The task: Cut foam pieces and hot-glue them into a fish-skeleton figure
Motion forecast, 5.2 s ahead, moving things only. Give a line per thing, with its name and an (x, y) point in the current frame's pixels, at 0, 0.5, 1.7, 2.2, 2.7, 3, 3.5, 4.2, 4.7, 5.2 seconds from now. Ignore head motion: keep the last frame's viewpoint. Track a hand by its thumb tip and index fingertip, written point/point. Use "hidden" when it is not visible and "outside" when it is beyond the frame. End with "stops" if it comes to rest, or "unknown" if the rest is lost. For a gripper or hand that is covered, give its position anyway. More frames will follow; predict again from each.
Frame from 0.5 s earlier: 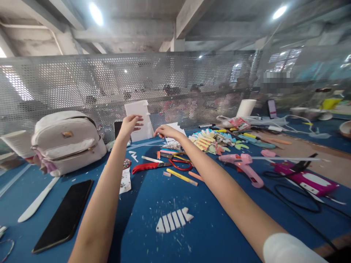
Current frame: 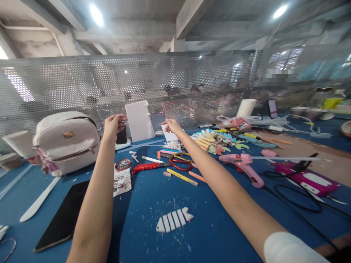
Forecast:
thin red-and-white string: (146, 121) (146, 121) (144, 120) (142, 116) (151, 122) (148, 125) (148, 117) (156, 114) (159, 112) (173, 105)
left hand: (123, 113)/(123, 114) (119, 112)/(120, 114) (127, 113)/(127, 113) (125, 107)/(125, 107) (149, 119)/(149, 118) (145, 117)/(145, 117) (147, 116)/(147, 116) (143, 113)/(145, 114) (141, 118)/(142, 117) (137, 123)/(138, 122)

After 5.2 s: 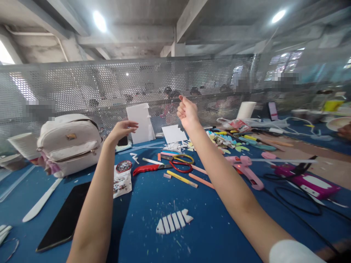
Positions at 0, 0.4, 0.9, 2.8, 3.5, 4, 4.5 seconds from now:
thin red-and-white string: (172, 108) (171, 111) (173, 109) (165, 116) (158, 115) (152, 112) (145, 112)
left hand: (138, 125)/(138, 124) (163, 134)/(164, 134) (143, 130)/(145, 130) (164, 125)/(165, 123) (149, 114)/(149, 115) (137, 108)/(138, 109) (135, 115)/(133, 115)
right hand: (180, 95)/(176, 97) (178, 95)/(173, 98) (184, 93)/(180, 96) (166, 101)/(163, 102) (164, 103)/(161, 104) unknown

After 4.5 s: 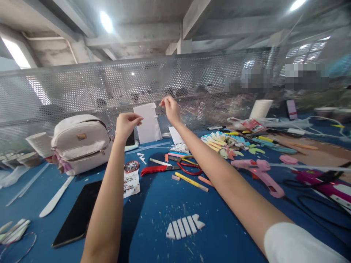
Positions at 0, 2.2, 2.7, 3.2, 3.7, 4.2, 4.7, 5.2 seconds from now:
scissors with red and yellow handles: (185, 164) (185, 164) (185, 164) (185, 164) (183, 165) (187, 154) (192, 160) (186, 155)
thin red-and-white string: (152, 113) hidden hidden (183, 190) (174, 171) (167, 156) (162, 145) (166, 146)
right hand: (160, 100)/(160, 98) (202, 206)/(207, 217) (198, 199)/(198, 205) (184, 187)/(186, 191) (190, 167)/(189, 160) (192, 157)/(191, 154) (185, 154)/(195, 173) (179, 163)/(180, 161)

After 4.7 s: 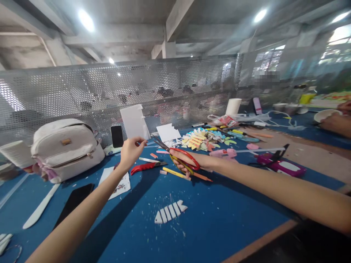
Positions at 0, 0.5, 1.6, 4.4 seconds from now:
thin red-and-white string: (149, 143) (153, 144) (161, 166) hidden
left hand: (147, 143)/(144, 142) (152, 143)/(149, 141) (161, 167)/(159, 169) unknown
right hand: (167, 148)/(178, 164) (165, 157)/(167, 156) (161, 166)/(162, 168) (184, 194)/(186, 200)

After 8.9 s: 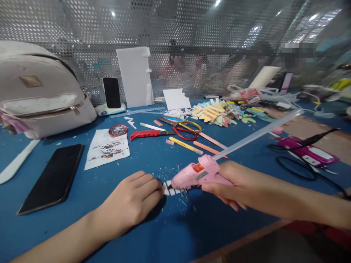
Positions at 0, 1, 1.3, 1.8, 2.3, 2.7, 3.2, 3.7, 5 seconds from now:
pink hot glue gun: (201, 173) (201, 173) (201, 173) (200, 172) (200, 175) (201, 176) (202, 173) (198, 171) (193, 168)
right hand: (197, 189)/(225, 201) (198, 190)/(234, 208) (197, 191)/(234, 208) (196, 191)/(232, 205) (195, 187)/(228, 203) (197, 185)/(228, 203) (198, 185)/(235, 208) (194, 184)/(224, 199) (190, 185)/(212, 192)

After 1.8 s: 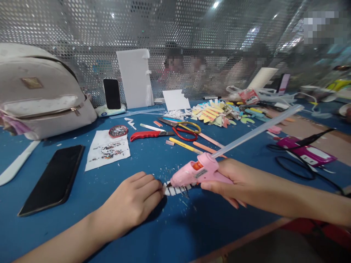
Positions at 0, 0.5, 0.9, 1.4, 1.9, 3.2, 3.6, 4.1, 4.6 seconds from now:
pink hot glue gun: (200, 171) (200, 174) (201, 175) (202, 172) (199, 171) (193, 168) (195, 168) (213, 164) (287, 145)
right hand: (196, 190)/(232, 204) (196, 186)/(228, 203) (197, 185)/(228, 202) (198, 185)/(235, 207) (195, 184)/(224, 198) (191, 185)/(212, 192) (192, 182)/(213, 191) (204, 178)/(220, 189) (256, 155)/(248, 172)

